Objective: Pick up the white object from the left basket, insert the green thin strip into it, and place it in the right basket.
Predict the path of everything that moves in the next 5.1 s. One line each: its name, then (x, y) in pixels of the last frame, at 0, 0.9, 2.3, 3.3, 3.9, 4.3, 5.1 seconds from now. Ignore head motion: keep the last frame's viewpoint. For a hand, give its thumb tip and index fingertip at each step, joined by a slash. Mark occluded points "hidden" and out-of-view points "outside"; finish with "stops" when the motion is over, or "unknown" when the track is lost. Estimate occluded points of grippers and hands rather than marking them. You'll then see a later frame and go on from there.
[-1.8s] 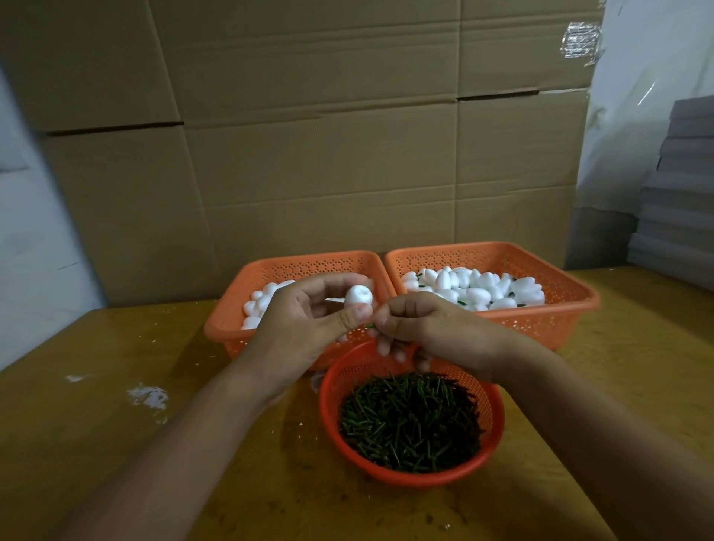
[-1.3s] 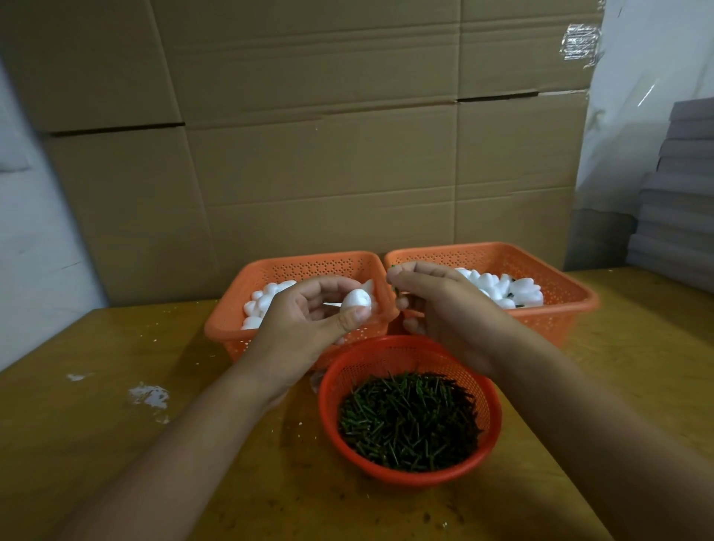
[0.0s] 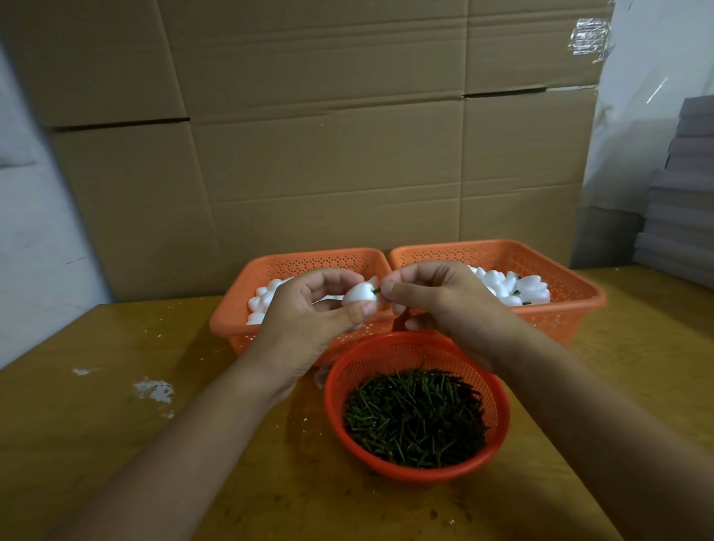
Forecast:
white foam bud: (359, 294) (355, 284) (364, 287) (363, 286) (362, 275) (461, 258) hidden
left hand: (374, 308)/(363, 284) (367, 300)/(352, 263) (359, 289)/(367, 276) (366, 298)/(366, 273) (365, 287)/(354, 265) (329, 284)/(337, 267) (317, 284)/(326, 271)
right hand: (382, 288)/(376, 292) (371, 298)/(370, 306) (367, 311)/(364, 328) (368, 309)/(365, 325) (378, 289)/(375, 301) (483, 268)/(492, 293) (382, 428)/(363, 395)

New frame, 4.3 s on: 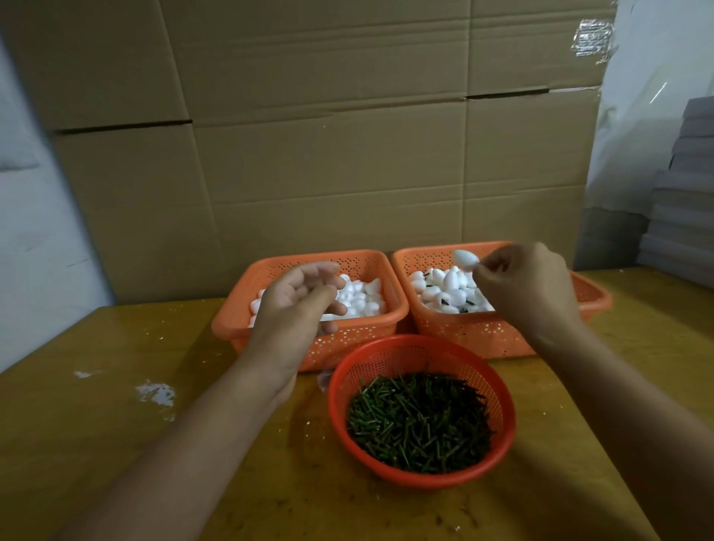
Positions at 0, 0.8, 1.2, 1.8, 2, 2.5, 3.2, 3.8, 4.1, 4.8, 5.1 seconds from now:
white foam bud: hidden hidden hidden hidden (360, 277) (365, 299) (372, 292) (355, 280) (369, 284) (364, 288) (360, 285)
left hand: (333, 286)/(340, 270) (320, 286)/(329, 273) (336, 288)/(352, 282) (348, 311)/(361, 298) (360, 285)/(367, 269) (365, 310)/(374, 293) (371, 273)/(383, 305) (350, 254)/(368, 287) (374, 271)/(378, 277) (363, 265)/(374, 298) (364, 257)/(368, 293)
right hand: (487, 270)/(496, 295) (386, 432)/(366, 398) (392, 435)/(370, 403) (391, 435)/(370, 407) (389, 433)/(369, 405) (390, 431)/(369, 405) (391, 429)/(371, 404) (390, 430)/(370, 406) (391, 426)/(368, 403) (396, 392)/(377, 393) (398, 377)/(386, 387)

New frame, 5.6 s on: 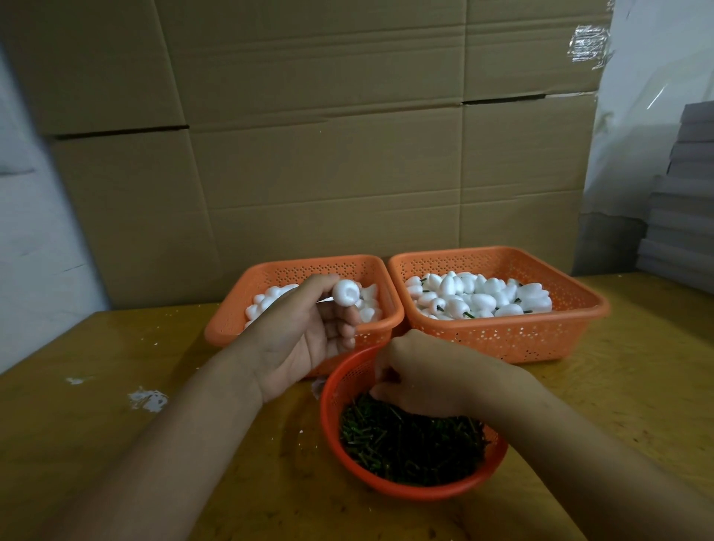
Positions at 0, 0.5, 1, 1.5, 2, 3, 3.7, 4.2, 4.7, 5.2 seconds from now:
white foam bud: (346, 292) (358, 287) (361, 284) (366, 285) (371, 288) (362, 282) (356, 274) (359, 278) (363, 263) (356, 268)
thin green stem: hidden (396, 275) (392, 275) (394, 274) (387, 278) (381, 284) hidden hidden hidden hidden
left hand: (351, 284)/(356, 297) (354, 283)/(371, 288) (363, 285)/(373, 278) (365, 290)/(374, 276) (372, 293)/(379, 279) (358, 286)/(360, 272) (359, 279)/(360, 269) (356, 287)/(365, 274) (369, 279)/(359, 255) (361, 280)/(357, 264)
right hand: (370, 388)/(379, 391) (404, 266)/(394, 281) (402, 265)/(388, 275) (401, 259)/(406, 280) (386, 269)/(395, 290) (389, 286)/(383, 291) (378, 288)/(376, 294) (371, 292)/(370, 313) (374, 282)/(371, 289) (365, 291)/(366, 298)

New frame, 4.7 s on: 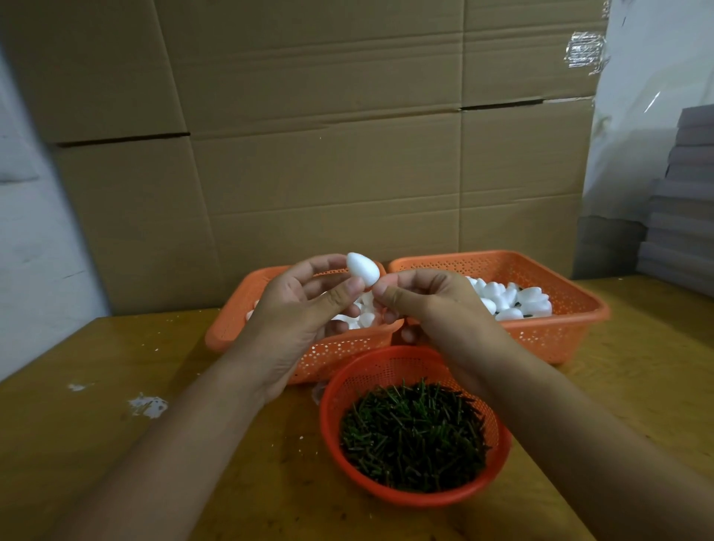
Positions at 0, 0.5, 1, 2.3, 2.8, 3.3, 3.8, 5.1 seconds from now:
white foam bud: (363, 269) (356, 274) (383, 264) hidden hidden hidden hidden hidden
white foam bud: hidden hidden hidden hidden hidden hidden (357, 278) (391, 291)
left hand: (368, 285)/(358, 261) (360, 286)/(357, 270) (355, 276)/(353, 265) (325, 288)/(332, 273) (318, 278)/(325, 257) (377, 319)/(363, 315) (361, 285)/(365, 262) (381, 269)/(418, 296)
right hand: (374, 288)/(370, 294) (364, 296)/(365, 304) (393, 280)/(389, 298) (378, 338)/(371, 333) (393, 463)/(361, 404) (393, 465)/(364, 410) (392, 464)/(363, 405) (387, 422)/(377, 420)

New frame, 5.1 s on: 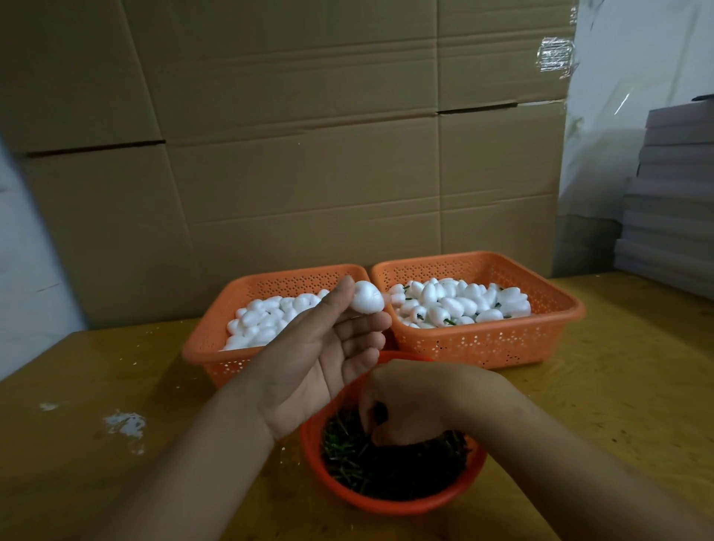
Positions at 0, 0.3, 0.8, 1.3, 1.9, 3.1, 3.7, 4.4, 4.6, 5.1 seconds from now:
white foam bud: (366, 298) (362, 306) (355, 298) (339, 288) (338, 290) (334, 291) (334, 289) (335, 291) (337, 293) (333, 284)
thin green stem: hidden hidden hidden hidden hidden (369, 274) (356, 288) (356, 291) hidden hidden
left hand: (355, 276)/(394, 301) (351, 307)/(397, 292) (360, 300)/(368, 284) (331, 275)/(351, 278) (328, 273)/(348, 281) (338, 292)/(338, 274) (333, 295)/(333, 274) (337, 295)/(335, 275) (337, 297)/(338, 279) (336, 292)/(326, 263)
right hand: (368, 429)/(360, 428) (374, 420)/(362, 423) (375, 402)/(353, 405) (371, 397)/(374, 407) (362, 360)/(351, 374) (372, 281)/(358, 263) (370, 288)/(360, 279) (359, 282)/(363, 301) (358, 287)/(358, 302) (353, 299)/(347, 309)

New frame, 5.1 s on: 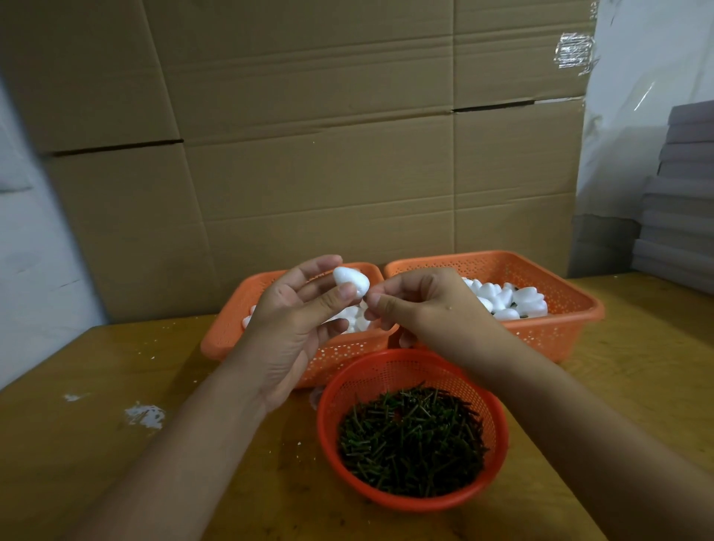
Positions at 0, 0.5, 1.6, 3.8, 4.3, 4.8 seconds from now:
white foam bud: (351, 281) (367, 269) (358, 281) hidden hidden hidden
left hand: (355, 289)/(344, 260) (354, 281)/(356, 255) (363, 285)/(363, 267) (305, 293)/(313, 274) unknown
right hand: (371, 296)/(364, 306) (370, 294)/(368, 306) (365, 298)/(366, 315) (375, 403)/(361, 379) unknown

